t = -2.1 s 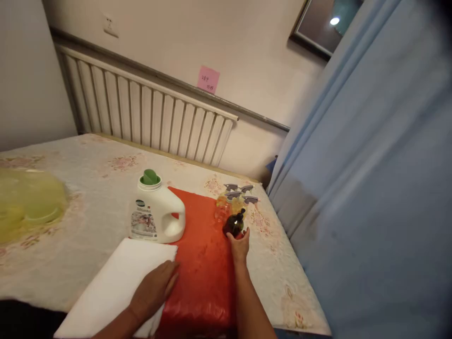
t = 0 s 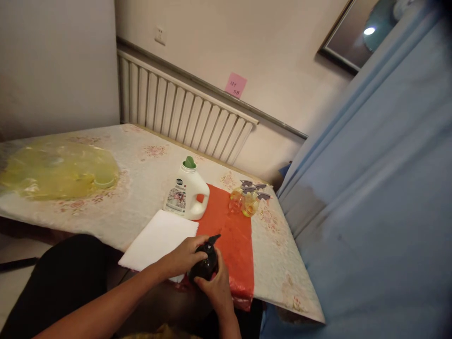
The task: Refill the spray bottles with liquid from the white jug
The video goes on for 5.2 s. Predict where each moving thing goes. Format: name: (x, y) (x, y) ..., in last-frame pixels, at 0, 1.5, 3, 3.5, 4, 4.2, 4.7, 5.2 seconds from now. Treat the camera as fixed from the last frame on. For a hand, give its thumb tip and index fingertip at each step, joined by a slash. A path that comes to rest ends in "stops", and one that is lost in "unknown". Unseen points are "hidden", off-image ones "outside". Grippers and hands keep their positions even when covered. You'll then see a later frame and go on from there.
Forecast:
dark green round bottle: (204, 266) (203, 265) hidden (211, 171) (205, 164) (205, 163) (204, 162) (203, 159)
black pump head with tube: (210, 243) (202, 222) (173, 226) stops
left hand: (204, 255)/(212, 249) (206, 231)/(207, 221) (176, 227)/(178, 226) (173, 229)/(178, 228) stops

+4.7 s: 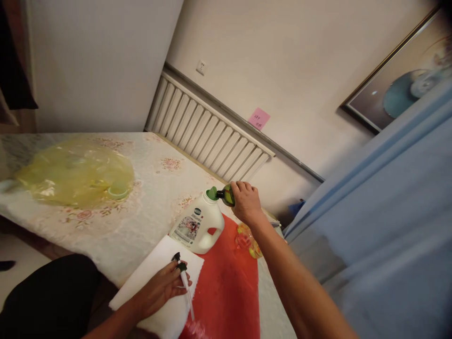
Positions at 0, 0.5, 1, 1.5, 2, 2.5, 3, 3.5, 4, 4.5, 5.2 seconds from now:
dark green round bottle: (231, 195) (231, 193) (230, 190) (228, 189) (227, 189) (234, 207) (235, 281) (235, 299) (232, 315) (228, 317) (229, 313)
black pump head with tube: (180, 264) (180, 263) (180, 262) (180, 263) (180, 263) (182, 251) (199, 219) (217, 243) (217, 261) stops
left hand: (183, 267)/(187, 266) (183, 267)/(187, 266) (183, 268)/(187, 266) (182, 267)/(186, 265) (183, 267)/(186, 266) (189, 258)/(188, 255) (221, 239)/(217, 227) (243, 274)/(240, 258) (234, 292)/(239, 277) (236, 291)/(233, 269) (231, 286)/(233, 268)
right hand: (236, 200)/(231, 184) (235, 197)/(229, 182) (235, 193)/(226, 181) (230, 188)/(223, 180) (229, 189)/(221, 180) (233, 215)/(238, 196) (228, 296)/(241, 263) (226, 315)/(241, 275) (222, 328)/(233, 286) (218, 329)/(231, 286) (217, 326)/(229, 285)

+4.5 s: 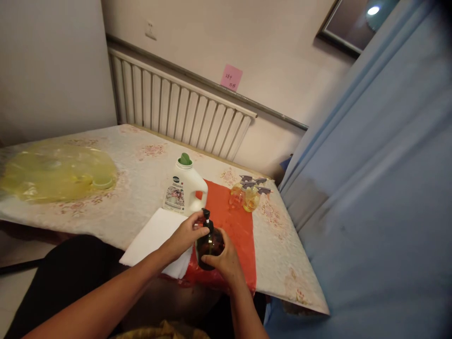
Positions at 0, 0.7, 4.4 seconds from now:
dark green round bottle: (210, 249) (211, 245) (197, 169)
black pump head with tube: (207, 219) (209, 219) (198, 160)
left hand: (210, 229)/(211, 217) (209, 228)/(211, 216) (177, 226)/(180, 225)
right hand: (203, 259)/(213, 230) (203, 257)/(212, 229) (225, 197)/(235, 196)

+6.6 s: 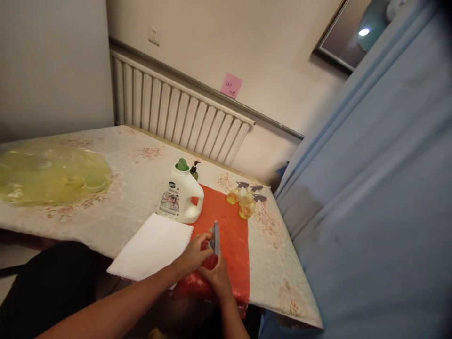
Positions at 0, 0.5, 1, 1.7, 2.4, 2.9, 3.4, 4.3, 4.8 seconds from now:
clear pink spray bottle: (210, 258) (210, 261) (210, 261) (208, 259) (207, 259) (208, 254) (204, 222) (198, 168) (196, 165)
gray trigger spray head with tube: (215, 238) (214, 238) (216, 238) (213, 223) (211, 213) (167, 200) (160, 231) stops

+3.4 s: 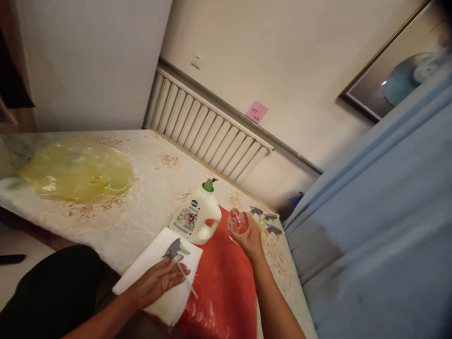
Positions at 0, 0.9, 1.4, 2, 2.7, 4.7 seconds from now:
clear pink spray bottle: (222, 249) (225, 190) (225, 187) (223, 185) (220, 184) hidden
gray trigger spray head with tube: (176, 250) (176, 253) (175, 253) (175, 254) (175, 254) (195, 225)
left hand: (177, 259)/(182, 258) (177, 262)/(181, 264) (177, 262)/(181, 264) (176, 263)/(181, 263) (176, 264)/(179, 266) (201, 238)/(201, 237)

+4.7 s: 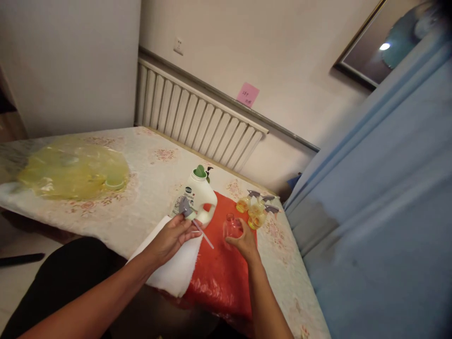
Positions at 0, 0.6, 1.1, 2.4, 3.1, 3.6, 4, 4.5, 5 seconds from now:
clear pink spray bottle: hidden (227, 257) (221, 257) (219, 260) (216, 260) (215, 262) stops
gray trigger spray head with tube: (186, 208) (207, 208) (218, 228) (218, 230) (218, 228) (216, 229) (217, 230) (221, 229) (227, 232)
left hand: (192, 219)/(194, 219) (216, 220)/(216, 215) (220, 245)/(223, 236) (222, 249)/(225, 238) (221, 243)/(222, 237) (220, 245)/(219, 239) (219, 245)/(224, 232) (224, 243)/(224, 231) (227, 242)/(228, 226)

